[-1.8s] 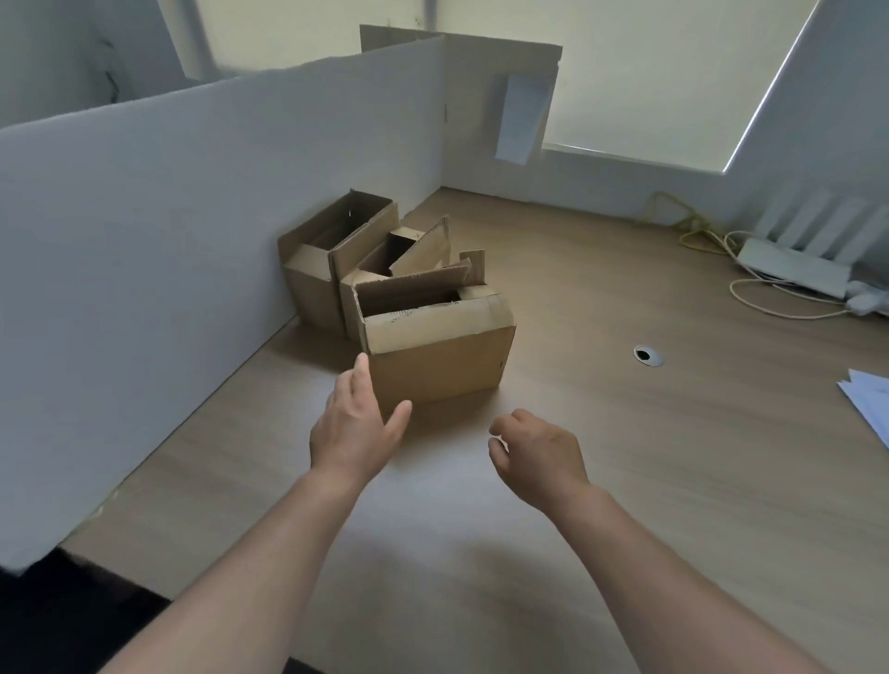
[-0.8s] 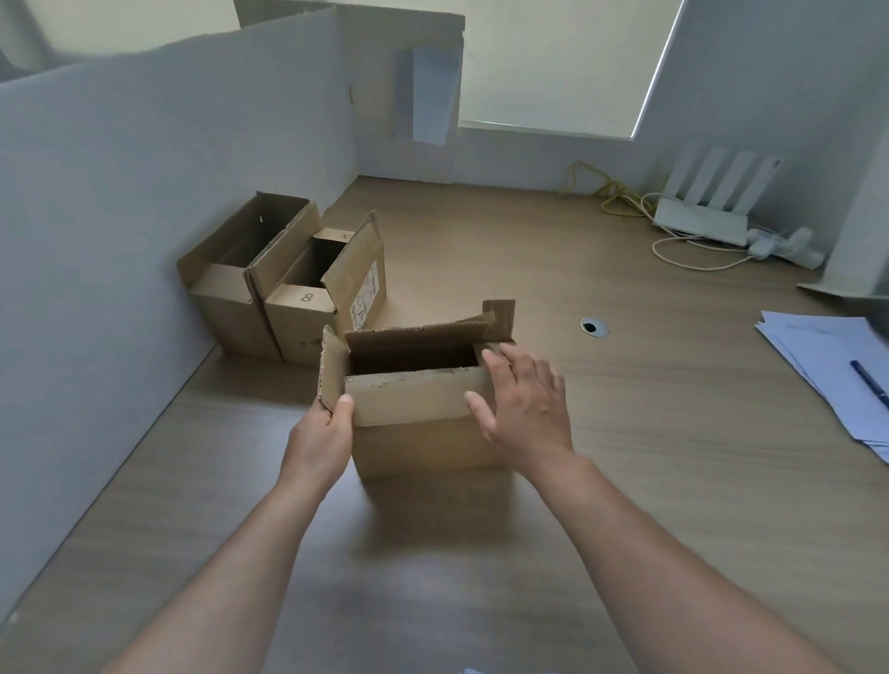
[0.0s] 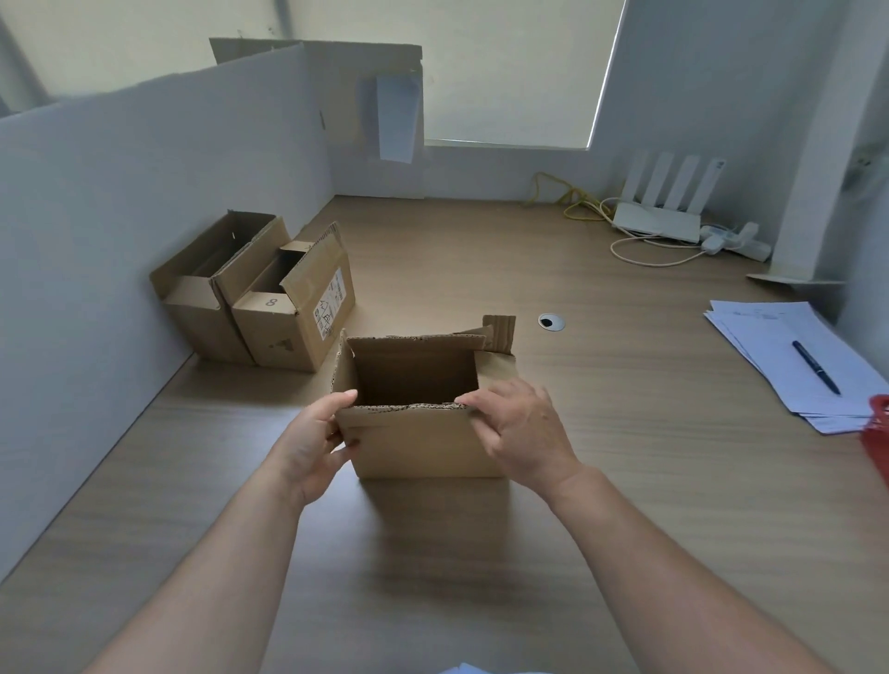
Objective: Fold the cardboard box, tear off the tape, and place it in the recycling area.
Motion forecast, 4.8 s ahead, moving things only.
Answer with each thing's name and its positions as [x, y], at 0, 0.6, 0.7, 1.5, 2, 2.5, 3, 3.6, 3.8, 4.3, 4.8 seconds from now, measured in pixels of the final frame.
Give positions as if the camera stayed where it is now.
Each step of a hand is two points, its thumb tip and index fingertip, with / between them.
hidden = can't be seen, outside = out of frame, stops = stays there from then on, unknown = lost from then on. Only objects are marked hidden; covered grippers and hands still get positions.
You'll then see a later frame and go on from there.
brown cardboard box with shipping label: [424, 407] [442, 416] [442, 416] [455, 412] [468, 400] [468, 396] [439, 354] [429, 413] [440, 409] [441, 400] [436, 398]
left hand: [355, 396]/[360, 401] [363, 430]/[353, 434] [360, 430]/[352, 433] [369, 363]/[387, 379] [366, 340]/[409, 372] [379, 361]/[401, 353] [339, 310]/[359, 312] [482, 394]/[477, 363] [496, 389]/[486, 357] [526, 406]/[490, 341] [504, 413]/[501, 332]
right hand: [470, 411]/[458, 409] [481, 403]/[525, 379] [512, 380]/[518, 382] [547, 331]/[526, 367] [565, 328]/[552, 361] [554, 341]/[547, 343] [556, 320]/[535, 334] [511, 470]/[515, 478] [537, 441]/[536, 441] [527, 332]/[505, 333] [521, 343]/[518, 338]

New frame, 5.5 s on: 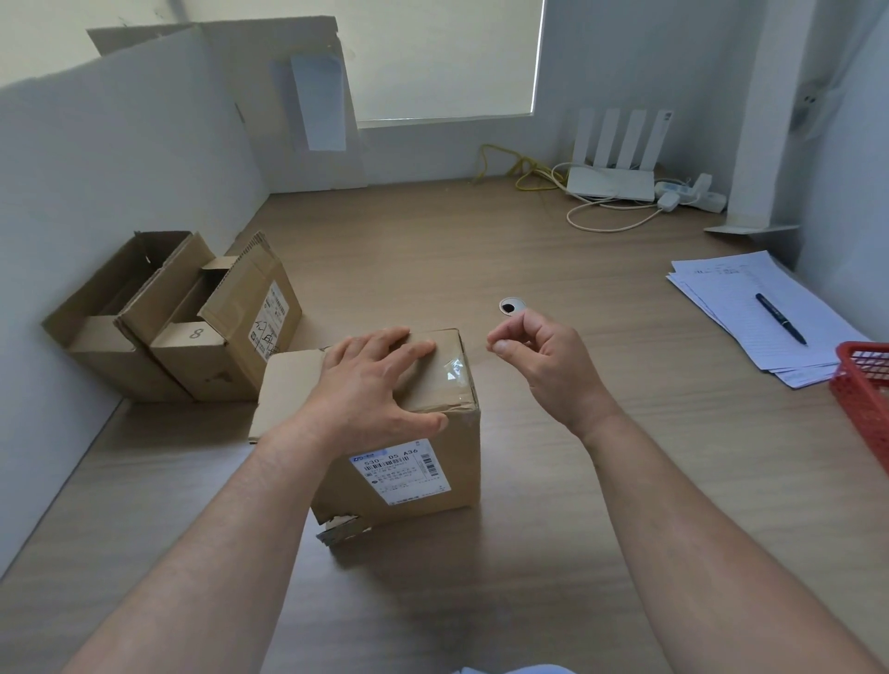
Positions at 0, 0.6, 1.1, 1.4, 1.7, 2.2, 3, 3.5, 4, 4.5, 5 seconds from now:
left hand: [445, 418]/[438, 336] [447, 407]/[439, 331] [448, 378]/[436, 317] [449, 366]/[435, 310] [448, 368]/[434, 310] [447, 371]/[433, 314] [444, 423]/[440, 343] [452, 424]/[444, 344] [445, 425]/[437, 344] [468, 443]/[447, 321] [473, 442]/[459, 343]
right hand: [495, 345]/[492, 346] [494, 368]/[500, 354] [476, 389]/[491, 381] [485, 374]/[487, 381] [490, 370]/[491, 377] [481, 375]/[487, 378] [534, 313]/[531, 313] [457, 375]/[474, 372] [500, 357]/[492, 370] [484, 360]/[480, 369] [484, 370]/[481, 362]

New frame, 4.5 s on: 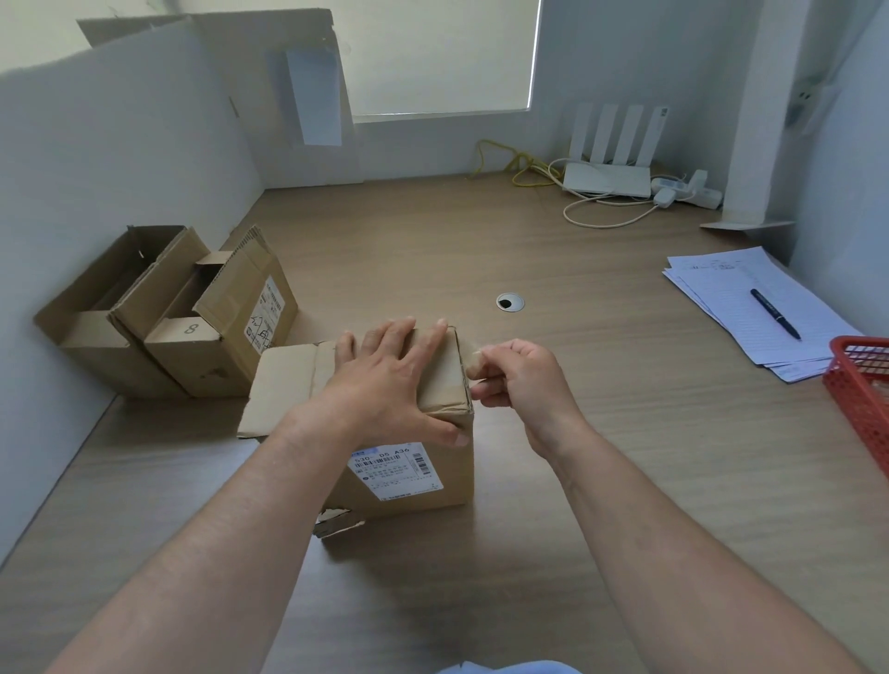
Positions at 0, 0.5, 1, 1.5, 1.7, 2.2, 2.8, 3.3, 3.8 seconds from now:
brown cardboard box with shipping label: [372, 424] [368, 428] [360, 437] [467, 421] [456, 431] [436, 440] [449, 425] [444, 423] [436, 435]
left hand: [466, 436]/[445, 315] [471, 436]/[457, 337] [464, 434]/[452, 357] [444, 436]/[401, 360] [414, 468]/[368, 395] [395, 494]/[357, 414] [437, 460]/[377, 348] [434, 462]/[383, 352] [415, 476]/[376, 359]
right hand: [482, 354]/[478, 362] [482, 364]/[479, 356] [483, 376]/[482, 356] [451, 344]/[455, 327] [425, 372]/[423, 355] [441, 366]/[433, 369] [448, 363]/[448, 359] [423, 416]/[425, 404] [468, 355]/[465, 356]

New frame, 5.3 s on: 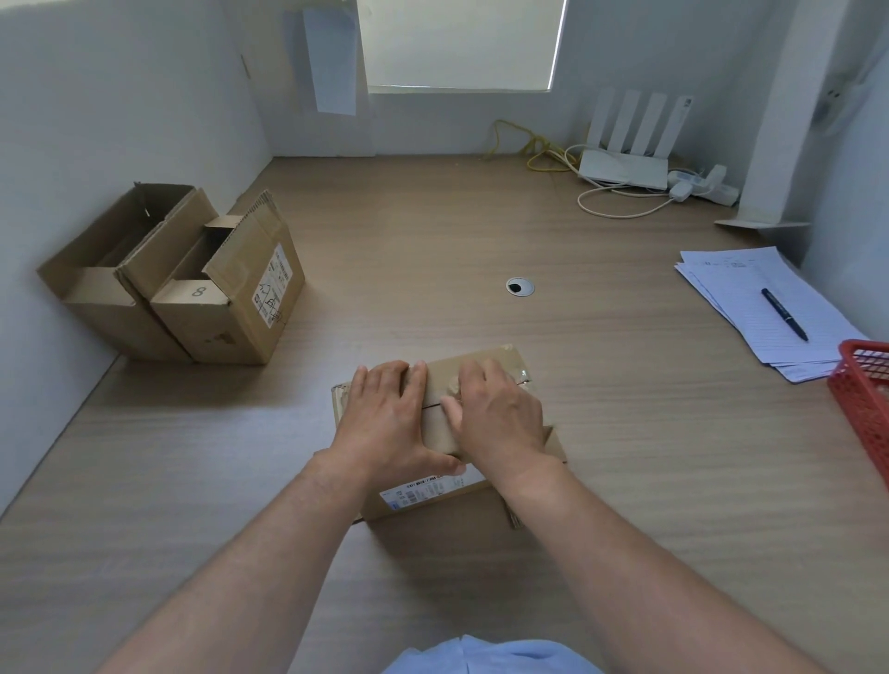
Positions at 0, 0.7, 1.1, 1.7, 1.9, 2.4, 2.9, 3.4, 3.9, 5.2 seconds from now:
brown cardboard box with shipping label: [442, 435] [426, 436] [424, 435] [416, 439] [403, 442] [393, 453] [365, 457] [364, 471] [362, 474] [370, 455]
left hand: [467, 457]/[421, 349] [445, 461]/[409, 353] [475, 456]/[431, 346] [457, 471]/[422, 354] [445, 474]/[413, 357] [432, 486]/[407, 368] [456, 483]/[424, 365] [455, 521]/[427, 390] [454, 524]/[427, 395] [453, 436]/[418, 356]
right hand: [443, 390]/[464, 378] [515, 369]/[514, 385] [471, 378]/[496, 364] [510, 377]/[510, 394] [512, 373]/[494, 390] [479, 406]/[493, 396] [474, 414]/[459, 444] [462, 389]/[447, 404] [457, 390]/[453, 392] [470, 405]/[478, 415]

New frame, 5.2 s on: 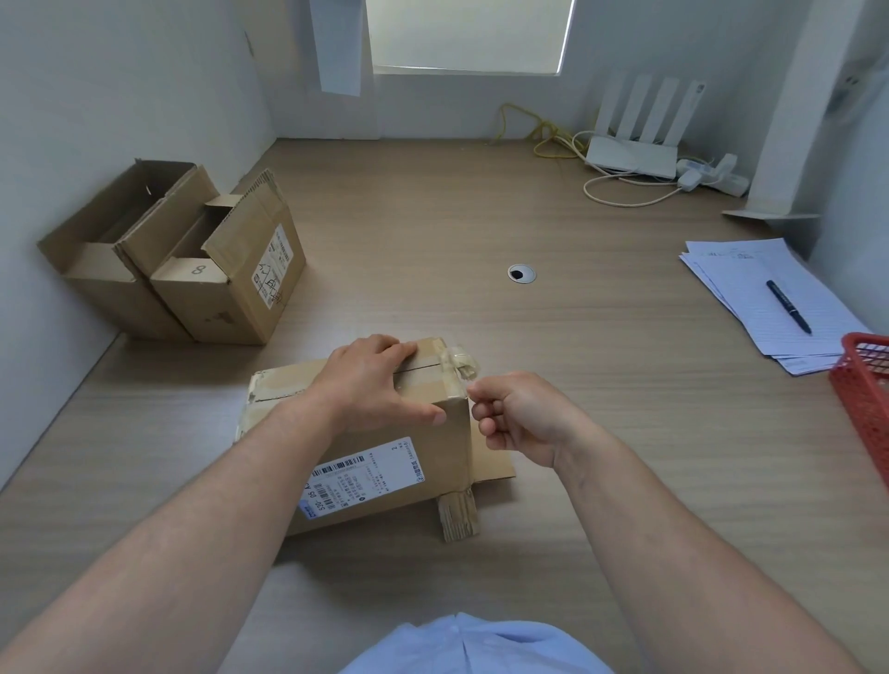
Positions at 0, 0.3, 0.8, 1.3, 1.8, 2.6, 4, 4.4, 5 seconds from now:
brown cardboard box with shipping label: [364, 434] [359, 448] [358, 468] [356, 482] [357, 485] [355, 464] [359, 442] stops
left hand: [447, 416]/[415, 338] [447, 458]/[421, 357] [445, 511]/[422, 397] [447, 544]/[423, 425] [446, 547]/[421, 425] [421, 518]/[409, 370] [424, 511]/[399, 391] stops
right hand: [465, 387]/[473, 396] [475, 379]/[477, 383] [480, 371]/[487, 378] [459, 403]/[449, 404] [470, 405]/[456, 409] [452, 412]/[450, 398] [458, 418]/[453, 390] [458, 423]/[456, 397] [458, 416]/[457, 392]

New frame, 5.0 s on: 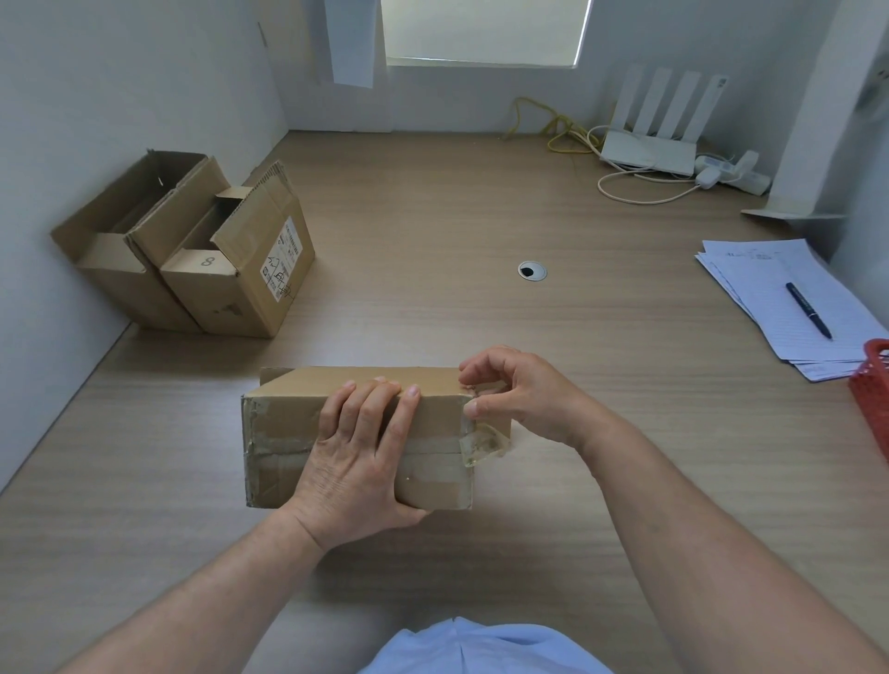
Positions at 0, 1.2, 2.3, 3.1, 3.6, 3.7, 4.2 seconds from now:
left hand: [429, 507]/[407, 388] [430, 504]/[406, 382] [432, 493]/[404, 374] [432, 499]/[406, 372] [427, 516]/[403, 397] [426, 517]/[402, 398] [411, 460]/[390, 389]
right hand: [464, 415]/[463, 391] [464, 403]/[464, 385] [466, 392]/[475, 384] [472, 387]/[472, 374] [455, 421]/[471, 400] [455, 422]/[466, 395] [448, 432]/[452, 398]

